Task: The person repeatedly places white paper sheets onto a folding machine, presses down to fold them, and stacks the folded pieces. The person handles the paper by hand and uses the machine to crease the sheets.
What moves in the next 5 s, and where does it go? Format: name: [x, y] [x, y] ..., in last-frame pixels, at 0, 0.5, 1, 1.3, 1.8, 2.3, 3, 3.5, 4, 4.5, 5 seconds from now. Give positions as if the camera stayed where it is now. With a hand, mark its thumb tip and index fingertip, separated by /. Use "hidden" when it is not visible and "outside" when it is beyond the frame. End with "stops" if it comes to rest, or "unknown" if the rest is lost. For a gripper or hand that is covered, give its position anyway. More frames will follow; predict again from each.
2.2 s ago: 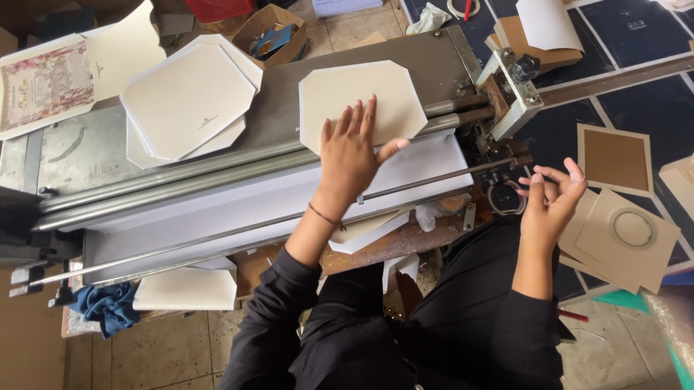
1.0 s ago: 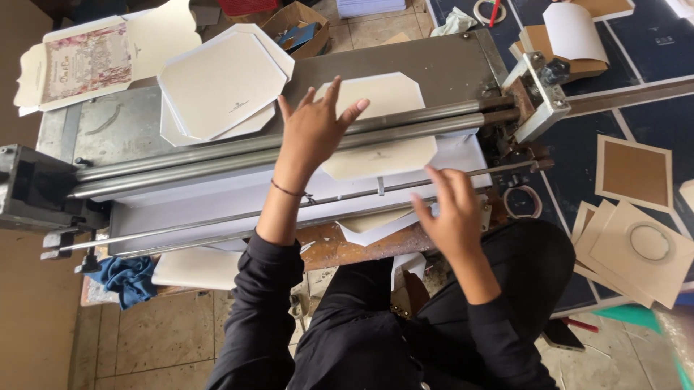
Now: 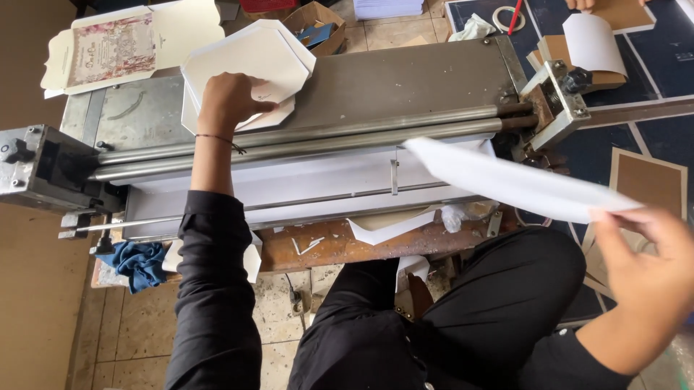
cream octagonal paper sheet with white back: [520, 182] [622, 128] [663, 129] [687, 128] [675, 132] outside [614, 34] stops
cream octagonal paper sheet with white back: [245, 71] [245, 68] [248, 63] [309, 77] [406, 110] [418, 107] [412, 107] [382, 66] [393, 84] [403, 152] [425, 184]
left hand: [277, 107]/[262, 83] [266, 97]/[257, 79] [249, 70]/[248, 78] [309, 109]/[322, 78] [391, 158]/[430, 124] [399, 154]/[440, 121] [413, 151]/[436, 118] [412, 83]/[387, 81] [415, 119]/[388, 97] [355, 117]/[334, 94] [290, 107]/[257, 105]
right hand: [600, 209]/[617, 213] [605, 196]/[616, 205] [607, 198]/[619, 194] [615, 203]/[628, 209] [638, 206]/[646, 207] [690, 112]/outside [594, 141]/[618, 126] [562, 188]/[587, 173] [554, 188]/[578, 173] [430, 191]/[424, 181] [491, 218]/[477, 213]

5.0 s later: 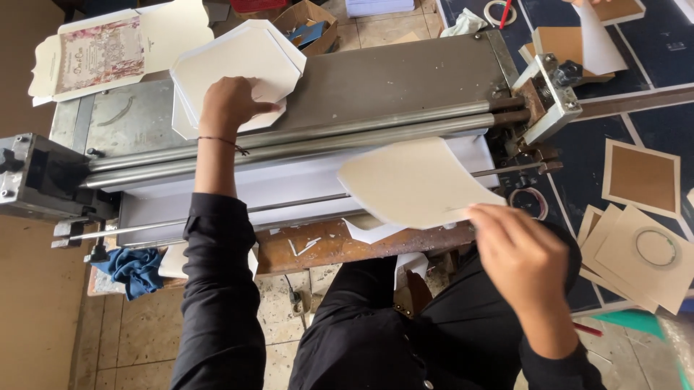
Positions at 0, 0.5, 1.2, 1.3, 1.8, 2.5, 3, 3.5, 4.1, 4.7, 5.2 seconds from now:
cream octagonal paper sheet with white back: [418, 182] [592, 111] [596, 135] [602, 139] [612, 143] [606, 148] stops
cream octagonal paper sheet with white back: [235, 74] [233, 68] [388, 102] [391, 102] [383, 102] [374, 101] [372, 103] [371, 104] [376, 104] [392, 103] [411, 99]
left hand: [282, 108]/[248, 106] [237, 99]/[251, 82] [369, 149]/[405, 117] [372, 143]/[408, 113] [371, 135]/[400, 109] [409, 155]/[392, 107] [410, 160]/[391, 107] [410, 163]/[391, 111] [416, 164]/[396, 111] [430, 167]/[412, 111] [448, 166]/[432, 107]
right hand: [484, 214]/[470, 210] [575, 178]/[586, 183] [595, 188]/[603, 188] [602, 190]/[609, 191] [611, 193]/[617, 198] stops

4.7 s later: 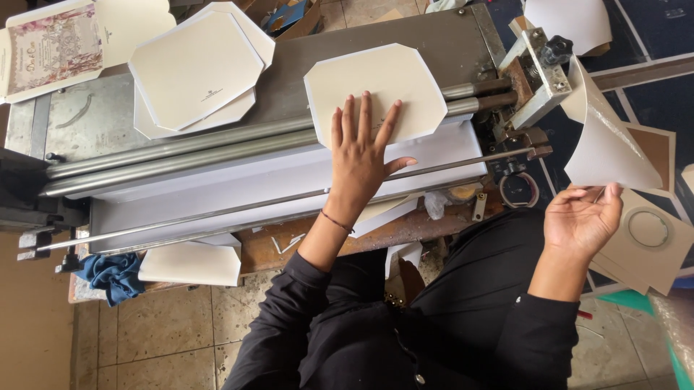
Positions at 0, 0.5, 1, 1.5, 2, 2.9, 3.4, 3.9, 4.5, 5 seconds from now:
cream octagonal paper sheet with white back: [605, 138] [604, 138] [606, 140] [612, 141] [618, 138] [672, 6] [572, 17] stops
cream octagonal paper sheet with white back: [375, 95] [396, 90] [439, 82] [447, 80] [430, 85] [386, 91] [383, 92] [367, 90] [330, 39] [347, 57]
left hand: [420, 162]/[399, 102] [439, 159]/[420, 96] [478, 154]/[465, 87] [483, 149]/[471, 85] [462, 154]/[452, 92] [422, 156]/[406, 98] [419, 156]/[407, 99] [358, 125]/[376, 99] [353, 49]/[326, 79] [375, 84]/[350, 82]
right hand: [612, 182]/[615, 184] [612, 181]/[614, 184] [614, 181]/[614, 185] [613, 181]/[616, 188] [628, 187]/[626, 191] outside [579, 89]/[586, 84] [565, 140]/[588, 125] [557, 154]/[574, 141] [561, 155]/[579, 142]

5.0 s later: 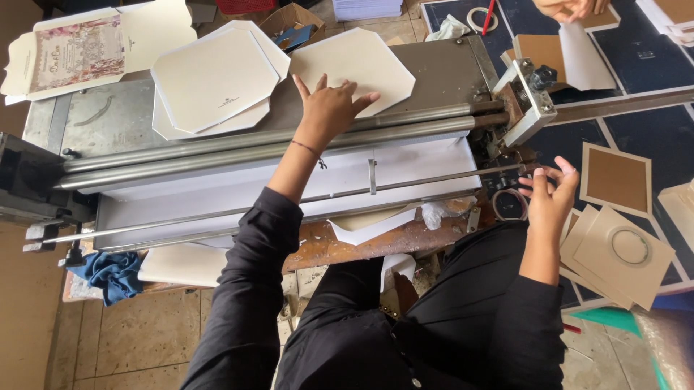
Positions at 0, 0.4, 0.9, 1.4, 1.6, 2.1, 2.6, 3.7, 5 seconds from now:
cream octagonal paper sheet with white back: [352, 74] [370, 109] [352, 172] [322, 217] [450, 201] [580, 157] [591, 140] [584, 142] [638, 119]
cream octagonal paper sheet with white back: [214, 80] [214, 80] [214, 80] [218, 80] [214, 76] [216, 71] [344, 114] [358, 111] [363, 107]
left hand: [377, 98]/[353, 97] [366, 97]/[348, 80] [249, 91]/[229, 74] [252, 113]/[235, 91] [242, 95]/[236, 90] [217, 95]/[226, 101] [345, 149]/[365, 123] [371, 146]/[383, 110] [392, 150]/[387, 108]
right hand: [542, 169]/[557, 158] [489, 176]/[499, 160] [404, 199]/[399, 199] [497, 209]/[481, 215] [550, 209]/[561, 203] [567, 209]/[578, 218] [560, 213]/[571, 215] [565, 217]/[576, 217] [639, 179]/[650, 182]

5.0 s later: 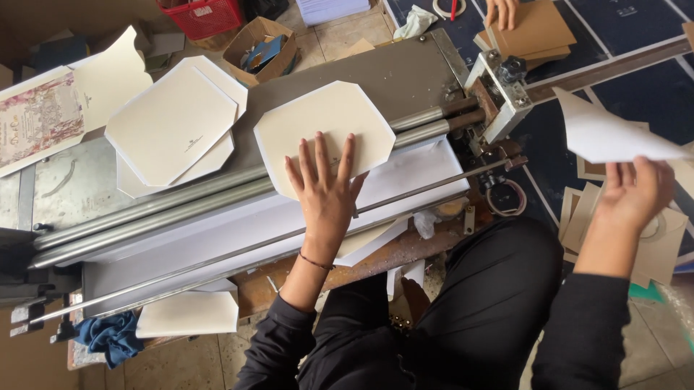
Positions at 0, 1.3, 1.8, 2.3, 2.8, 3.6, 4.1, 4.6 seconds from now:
cream octagonal paper sheet with white back: [613, 132] [466, 113] [466, 113] [466, 113] [466, 113] hidden hidden hidden
cream octagonal paper sheet with white back: [324, 138] [326, 126] [312, 99] [329, 143] [350, 204] [548, 120] [588, 135] [607, 30]
left hand: [365, 174]/[350, 135] [387, 175]/[346, 132] [346, 124]/[328, 109] [328, 151]/[302, 127] [231, 149]/[206, 132] [182, 152]/[180, 124] [174, 150]/[176, 156] [176, 152]/[183, 153]
right hand: [636, 161]/[649, 163] [516, 202]/[524, 185] [512, 206]/[518, 188] [415, 210]/[416, 193] [382, 241]/[377, 239] [583, 195]/[595, 196] [616, 170]/[626, 166] [640, 58]/[650, 53]

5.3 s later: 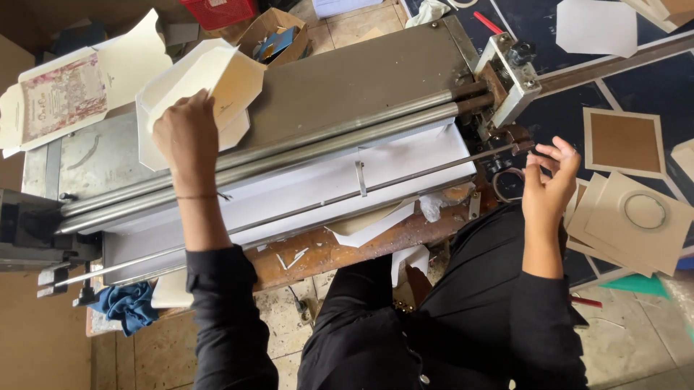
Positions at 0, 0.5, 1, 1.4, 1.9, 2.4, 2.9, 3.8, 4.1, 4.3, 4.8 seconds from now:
cream octagonal paper sheet with white back: [211, 92] [341, 107] [343, 109] [337, 110] [332, 114] [330, 118] [328, 119] [324, 77] [329, 87] [332, 101] [357, 165]
left hand: [196, 103]/[202, 124] [347, 148]/[372, 117] [387, 153]/[372, 112] [392, 162]/[368, 115] [388, 165]/[364, 116] [387, 166]/[361, 118] [385, 166]/[358, 118] [365, 100]/[344, 80] [373, 117]/[349, 85] [358, 111]/[331, 84] [257, 114]/[228, 89]
right hand: [534, 159]/[554, 140] [535, 164]/[551, 145] [531, 161]/[545, 145] [533, 160]/[547, 145] [532, 161]/[544, 146] [531, 160]/[543, 147] [533, 160]/[544, 146] [535, 160]/[546, 147] [538, 163]/[548, 148] [496, 170]/[506, 150] [389, 200]/[378, 191]

